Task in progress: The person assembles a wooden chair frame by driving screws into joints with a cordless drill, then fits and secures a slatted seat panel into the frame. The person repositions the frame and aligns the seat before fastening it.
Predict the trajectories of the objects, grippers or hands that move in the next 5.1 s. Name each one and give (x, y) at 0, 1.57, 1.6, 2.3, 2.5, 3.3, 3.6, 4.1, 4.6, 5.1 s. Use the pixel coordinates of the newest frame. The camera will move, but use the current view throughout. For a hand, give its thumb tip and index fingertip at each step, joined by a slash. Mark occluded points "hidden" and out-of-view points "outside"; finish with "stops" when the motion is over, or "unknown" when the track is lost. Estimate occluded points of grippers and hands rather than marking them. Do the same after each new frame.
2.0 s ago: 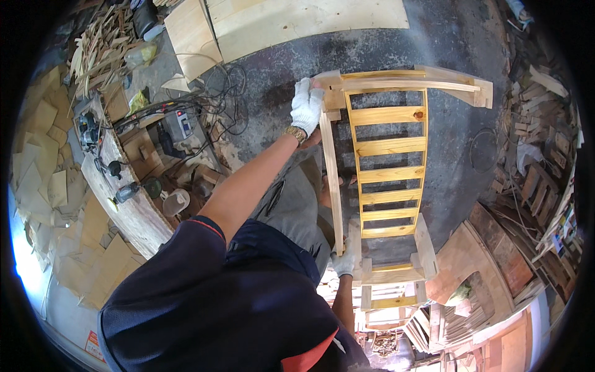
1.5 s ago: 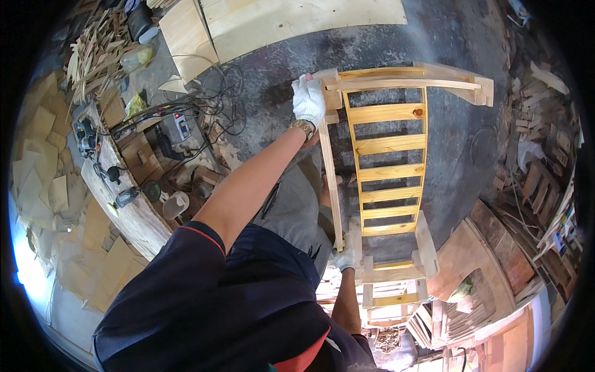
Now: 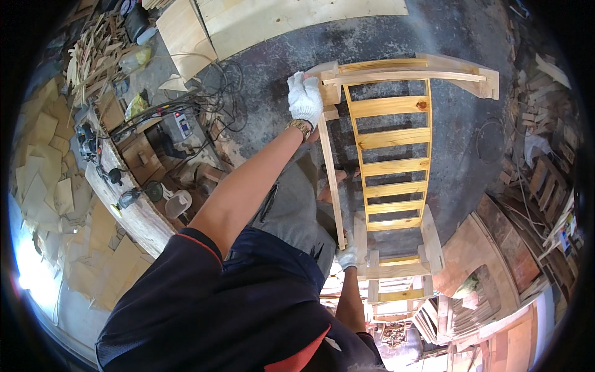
slatted wooden chair frame: (392, 155) (393, 156) (393, 156) (397, 151) (402, 152) (404, 158) (398, 169) (398, 201) (392, 266) (391, 259)
long pale wooden rail: (335, 188) (333, 188) (333, 188) (330, 188) (328, 186) (325, 182) (321, 176) (340, 221) (348, 248) (355, 271)
left hand: (309, 78)/(305, 76) (311, 77)/(306, 75) (310, 77)/(306, 75) (305, 78)/(302, 75) (305, 77)/(300, 75) (296, 65)/(291, 62) (292, 63)/(283, 56) (385, 128)/(378, 104) (342, 277)/(356, 277) (340, 269)/(352, 270)
right hand: (338, 243)/(342, 230) (340, 239)/(343, 226) (340, 239)/(343, 226) (337, 228)/(339, 219) (341, 227)/(343, 219) (335, 224)/(341, 213) (330, 222)/(341, 208) (331, 207)/(344, 196) (327, 243)/(326, 238) (352, 264)/(354, 257)

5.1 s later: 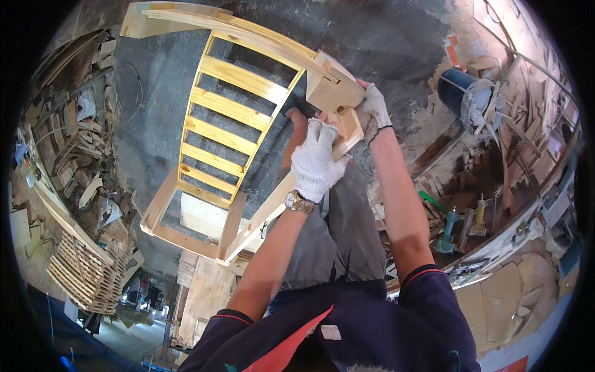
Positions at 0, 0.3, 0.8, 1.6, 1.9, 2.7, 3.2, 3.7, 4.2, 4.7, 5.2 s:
slatted wooden chair frame: (226, 123) (231, 119) (235, 117) (220, 124) (213, 142) (236, 143) (236, 143) (236, 145) (235, 150) (235, 153) (240, 151)
long pale wooden rail: (277, 199) (274, 200) (269, 205) (276, 199) (280, 194) (281, 187) (282, 184) (281, 185) (282, 184) (282, 184) (278, 186)
left hand: (344, 158)/(332, 128) (335, 160)/(327, 133) (327, 164)/(319, 137) (336, 150)/(316, 121) (340, 137)/(324, 117) (353, 117)/(316, 108) (351, 114)/(316, 111) (348, 116)/(314, 111) (340, 123)/(319, 107) (340, 122)/(323, 107) (348, 118)/(325, 107)
right hand: (362, 79)/(347, 81) (365, 81)/(347, 82) (366, 84)/(345, 87) (354, 85)/(359, 79) (356, 81)/(361, 75) (394, 16)/(375, 26) (349, 24)/(339, 29) (338, 43)/(335, 45) (346, 109)/(354, 66) (348, 107)/(359, 64) (352, 102)/(351, 67)

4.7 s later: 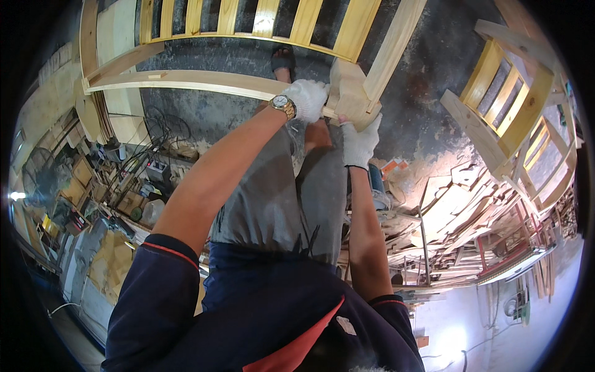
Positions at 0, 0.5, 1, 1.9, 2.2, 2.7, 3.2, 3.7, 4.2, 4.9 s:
slatted wooden chair frame: (244, 22) (244, 26) (244, 27) (243, 18) (243, 18) (243, 18) (243, 18) (243, 18) (243, 18) (218, 2)
long pale wooden rail: (214, 81) (211, 79) (210, 79) (199, 64) (199, 64) (199, 64) (199, 64) (199, 64) (199, 64) (187, 76)
left hand: (317, 111)/(321, 89) (328, 119)/(322, 91) (332, 118)/(320, 94) (285, 129)/(270, 100) (257, 164)/(253, 156) (217, 196)/(222, 193) (201, 207)/(208, 202) (173, 203)/(185, 195) (104, 129)/(108, 128) (106, 74)/(105, 77)
right hand: (340, 116)/(376, 113) (345, 117)/(371, 106) (342, 118)/(367, 106) (374, 153)/(387, 146) (387, 165)/(389, 162) (357, 115)/(359, 118) (266, 75)/(278, 70) (182, 13)/(195, 6) (128, 74)/(136, 54) (127, 79)/(132, 76)

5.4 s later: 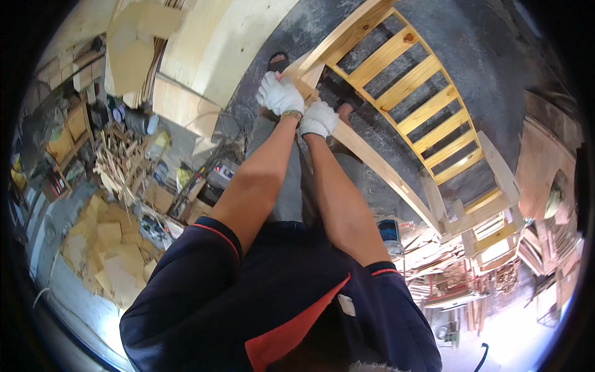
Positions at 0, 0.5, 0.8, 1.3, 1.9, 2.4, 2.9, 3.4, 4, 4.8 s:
left hand: (283, 78)/(273, 76) (298, 73)/(287, 63) (303, 77)/(297, 66) (300, 76)/(296, 66) (282, 68)/(280, 67) (289, 71)/(284, 70) (289, 71)/(284, 74) (299, 68)/(292, 53) (320, 75)/(318, 56) (313, 67)/(310, 50)
right hand: (311, 103)/(315, 106) (322, 87)/(332, 86) (316, 93)/(330, 92) (315, 95)/(326, 96) (351, 110)/(353, 106) (320, 78)/(331, 80) (318, 81)/(314, 87) (351, 105)/(350, 99) (364, 102)/(399, 113) (318, 104)/(320, 103)

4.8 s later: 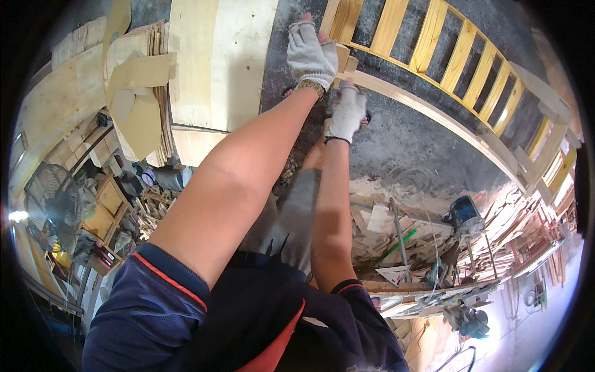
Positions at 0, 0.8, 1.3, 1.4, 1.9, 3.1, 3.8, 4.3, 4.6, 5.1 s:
long pale wooden rail: (437, 115) (452, 128) stops
olive-green pneumatic nail gun: hidden hidden hidden hidden hidden hidden (475, 187) (381, 114) (377, 110) (376, 112)
left hand: (325, 40)/(312, 20) (324, 43)/(310, 21) (323, 38)/(311, 27) (334, 31)/(321, 21) (303, 9)/outside (281, 200)/(267, 184) (430, 163)/(413, 147) (347, 98)/(357, 111) (337, 94)/(352, 105) (336, 93)/(346, 107)
right hand: (351, 81)/(352, 81) (373, 47)/(388, 44) (389, 109)/(392, 103) (382, 154)/(388, 148) (339, 258)/(338, 255) (446, 280)/(444, 278) (482, 190)/(480, 182) (395, 94)/(388, 98) (382, 98)/(373, 92) (382, 96)/(378, 100)

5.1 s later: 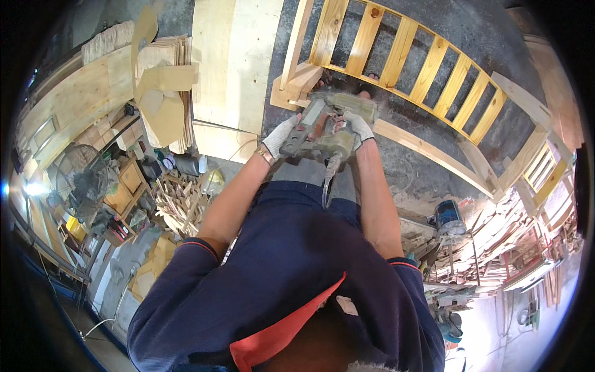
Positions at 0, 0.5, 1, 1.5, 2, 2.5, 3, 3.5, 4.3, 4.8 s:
olive-green pneumatic nail gun: (333, 124) (339, 121) (333, 117) (338, 116) (479, 111) (523, 231) (515, 199) (501, 175) (495, 173) (490, 162)
left hand: (301, 113)/(310, 121) (307, 110)/(319, 120) (302, 102)/(315, 112) (307, 105)/(319, 116) (360, 110)/(361, 106) (314, 191)/(317, 197) (367, 227)/(370, 226) (414, 252)/(413, 247) (421, 251)/(421, 248) (422, 262)/(421, 257)
right hand: (342, 111)/(339, 115) (348, 109)/(346, 111) (339, 105)/(336, 102) (345, 108)/(342, 107) (465, 111)/(470, 107) (518, 236)/(525, 223) (513, 189)/(513, 175) (491, 171)/(494, 169) (486, 172)/(488, 165) (484, 161)/(485, 160)

